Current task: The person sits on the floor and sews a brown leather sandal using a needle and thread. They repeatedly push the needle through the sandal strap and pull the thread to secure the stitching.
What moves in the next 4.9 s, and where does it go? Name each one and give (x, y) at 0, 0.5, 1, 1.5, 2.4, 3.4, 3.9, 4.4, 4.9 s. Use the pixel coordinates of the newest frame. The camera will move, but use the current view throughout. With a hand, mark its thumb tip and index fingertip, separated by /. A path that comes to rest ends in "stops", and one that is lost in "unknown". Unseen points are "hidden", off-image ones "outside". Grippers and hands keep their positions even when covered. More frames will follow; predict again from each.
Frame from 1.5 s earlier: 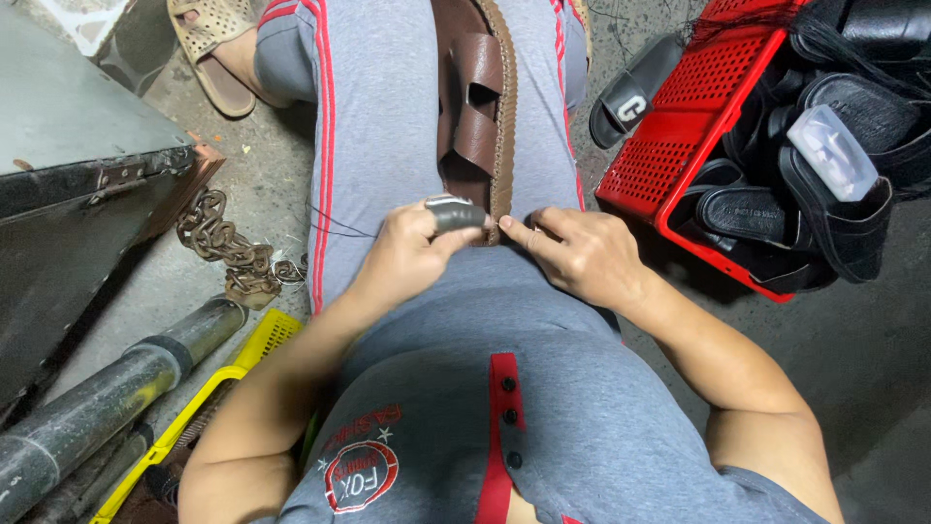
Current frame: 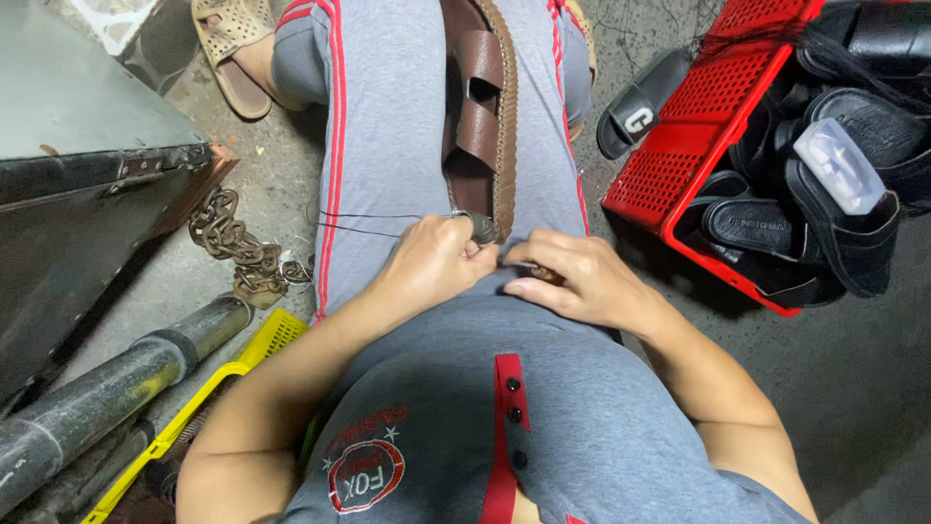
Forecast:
wooden-handled sewing awl: (543, 271) (542, 240) (542, 209) (548, 209) (544, 217) hidden hidden hidden hidden
black sewing thread: (368, 224) (364, 216) (366, 216) (358, 200) (342, 164) (354, 197) (354, 198) (350, 210) (351, 225)
left hand: (495, 248)/(470, 254) (461, 234)/(464, 249) (481, 231)/(463, 231) (437, 146)/(447, 160) (468, 199)/(487, 190) (492, 235)/(477, 179) (503, 229)/(469, 202) (470, 250)/(445, 249) (481, 230)/(479, 231)
right hand: (504, 286)/(504, 264) (556, 234)/(538, 226) (520, 234)/(524, 194) (515, 220)/(515, 216) (504, 239)/(512, 239) (534, 232)/(502, 209) (539, 226)/(503, 207) (526, 248)/(502, 237) (530, 245)/(505, 238)

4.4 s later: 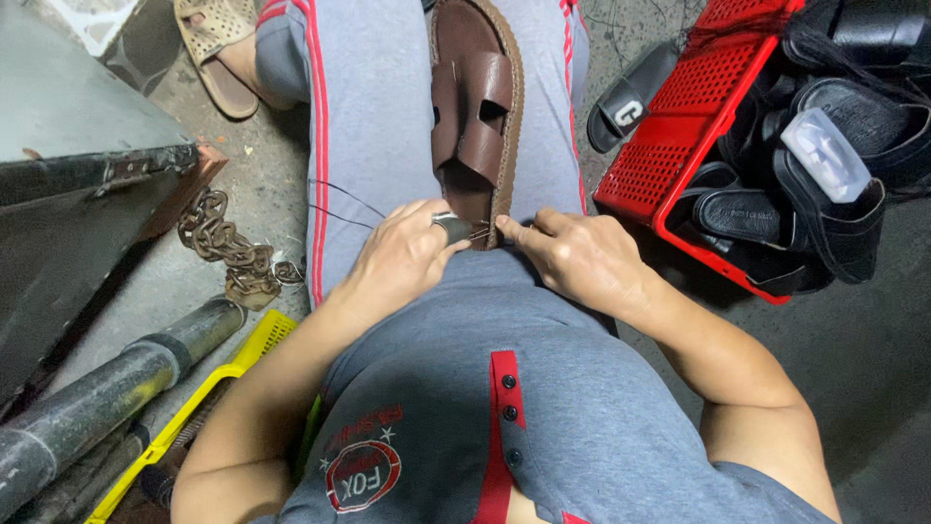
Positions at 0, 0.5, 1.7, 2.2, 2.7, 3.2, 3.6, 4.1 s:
wooden-handled sewing awl: hidden hidden (556, 239) (543, 260) (543, 238) (544, 218) (544, 202) (536, 204)
black sewing thread: (346, 207) (349, 222) (361, 225) (365, 228) (356, 219) (350, 219) (540, 117) (537, 121)
left hand: (468, 245)/(443, 244) (480, 224)/(477, 226) (483, 250)/(488, 236) (504, 243)/(494, 247) (471, 230)/(473, 237) (467, 232)/(454, 240) (431, 174)/(442, 180) (468, 52)/(476, 67)
right hand: (525, 241)/(500, 231) (528, 239)/(503, 232) (517, 252)/(521, 241) (509, 269)/(512, 260) (563, 230)/(545, 221) (513, 228)/(513, 194) (515, 222)/(514, 220) (500, 222)/(508, 230)

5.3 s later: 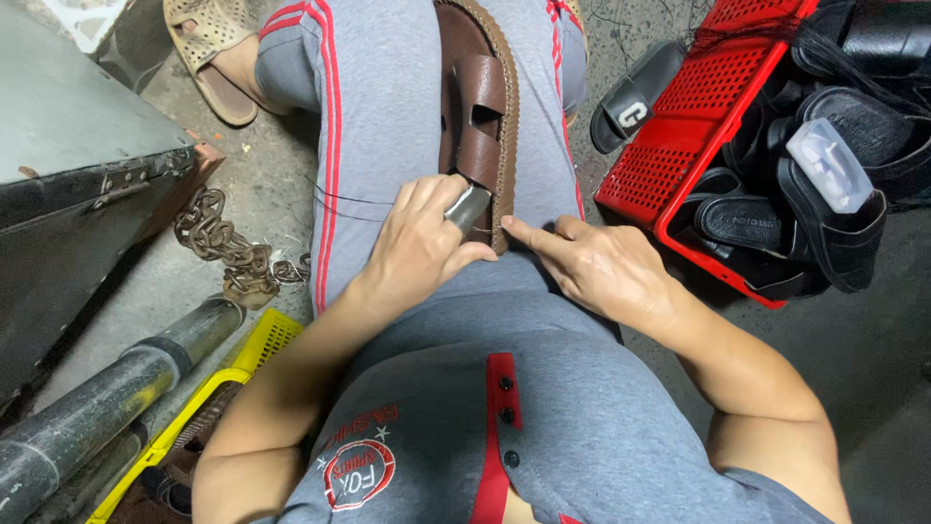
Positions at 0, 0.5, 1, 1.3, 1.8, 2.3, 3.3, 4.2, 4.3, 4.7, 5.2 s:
wooden-handled sewing awl: hidden hidden hidden hidden hidden (570, 234) hidden (542, 231) (543, 227) (545, 225) (549, 216)
black sewing thread: (355, 205) (354, 209) (344, 216) (351, 228) (350, 224) (371, 231) (345, 240) (340, 238) (337, 236) (344, 240) (550, 172)
left hand: (495, 250)/(463, 220) (505, 242)/(467, 219) (466, 252)/(446, 251) (483, 237)/(485, 239) (484, 233)/(493, 206) (479, 252)/(460, 258) (473, 239)/(478, 245) (483, 233)/(487, 222) (460, 229)/(467, 228) (476, 204)/(471, 202) (467, 258)/(464, 257)
right hand: (545, 250)/(502, 224) (537, 237)/(505, 224) (524, 245)/(505, 232) (533, 242)/(508, 232) (586, 243)/(530, 222) (532, 239)/(531, 227) (588, 223)/(567, 215) (511, 245)/(510, 238) (512, 239)/(509, 234) (513, 239)/(512, 234) (516, 234)/(517, 233)

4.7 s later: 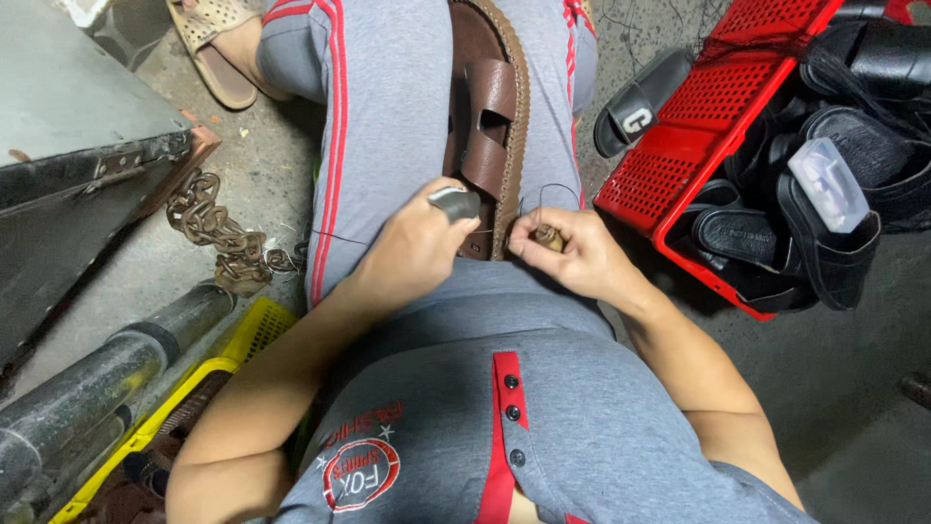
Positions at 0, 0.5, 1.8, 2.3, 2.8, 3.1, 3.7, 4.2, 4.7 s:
wooden-handled sewing awl: (547, 234) (551, 226) (524, 238) hidden hidden hidden hidden hidden (578, 245)
black sewing thread: (343, 239) (555, 183) (388, 190) (356, 192) (362, 199) (362, 194) (356, 214) (364, 224) (373, 228)
left hand: (480, 211)/(475, 208) (469, 267)/(466, 265) (244, 111)/(266, 170) (497, 255)/(487, 206) (509, 250)/(475, 220) (490, 244)/(463, 230) (472, 227)/(466, 238) (493, 233)/(496, 216) (485, 256)/(467, 253)
right hand: (514, 247)/(513, 241) (518, 242)/(519, 241) (549, 259)/(524, 225) (547, 253)/(513, 225) (549, 239)/(517, 226) (526, 245)/(506, 230) (538, 240)/(511, 229) (622, 253)/(564, 223) (538, 249)/(540, 244)

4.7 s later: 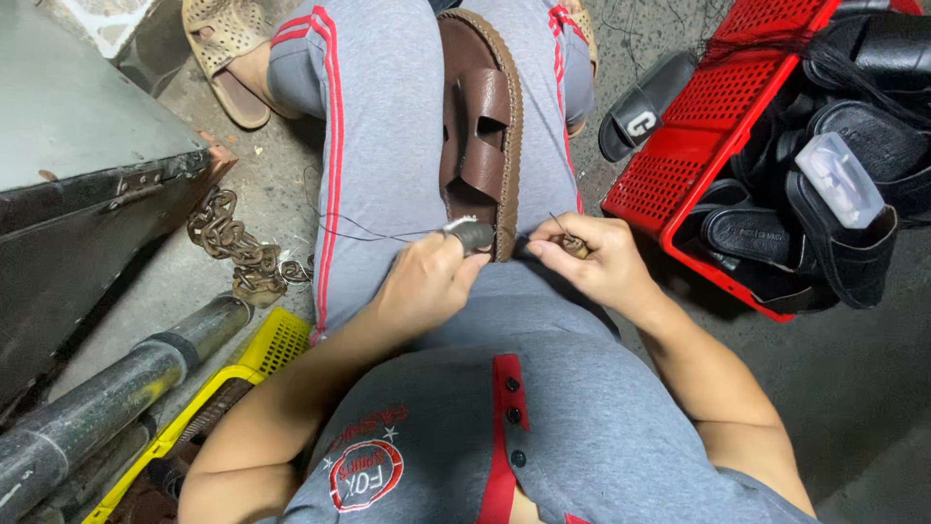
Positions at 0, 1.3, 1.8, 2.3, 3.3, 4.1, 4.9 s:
wooden-handled sewing awl: (572, 245) hidden (549, 220) (560, 226) hidden hidden hidden
black sewing thread: (371, 233) (362, 230) (357, 230) (372, 215) (404, 183) (352, 191) (354, 205)
left hand: (481, 258)/(464, 256) (465, 245)/(469, 256) (464, 237)/(464, 241) (441, 189)/(449, 199) (353, 168)/(360, 180) (499, 244)/(459, 222) (506, 238)/(469, 218)
right hand: (532, 249)/(534, 244) (590, 224)/(570, 218) (525, 243)/(525, 201) (530, 243)/(523, 239) (556, 235)/(550, 181) (549, 245)/(512, 221) (552, 243)/(513, 221)

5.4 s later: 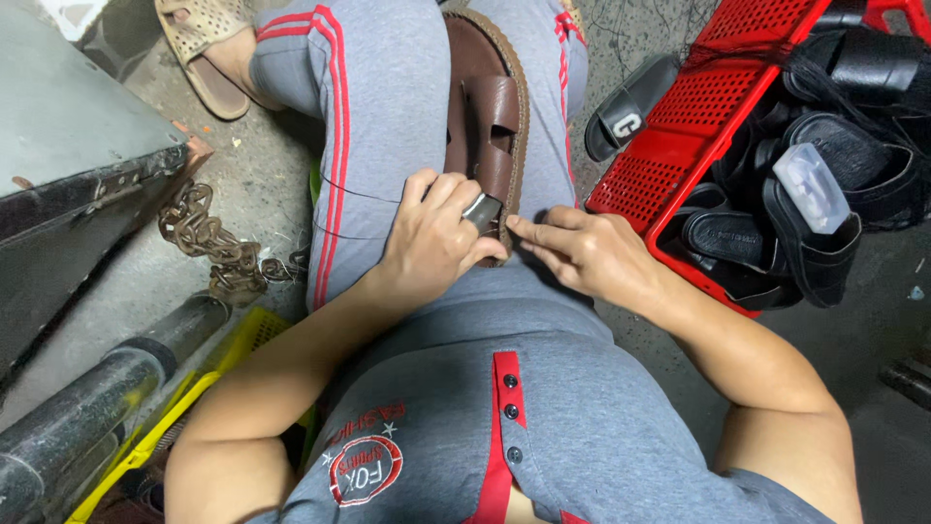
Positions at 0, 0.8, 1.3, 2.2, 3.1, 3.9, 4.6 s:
wooden-handled sewing awl: hidden hidden hidden (550, 285) hidden (550, 218) (581, 234)
black sewing thread: (358, 213) (350, 225) (356, 231) (368, 248) (366, 240) (401, 199) (435, 159)
left hand: (511, 245)/(469, 225) (484, 241)/(487, 246) (488, 246)/(486, 232) (506, 261)/(498, 262) (449, 252)/(470, 220) (501, 112)/(505, 143) (501, 264)/(517, 236)
right hand: (528, 248)/(507, 231) (533, 257)/(511, 243) (567, 264)/(519, 237) (510, 294)/(518, 292) (675, 188)/(684, 148) (520, 239)/(515, 233) (535, 250)/(538, 252)

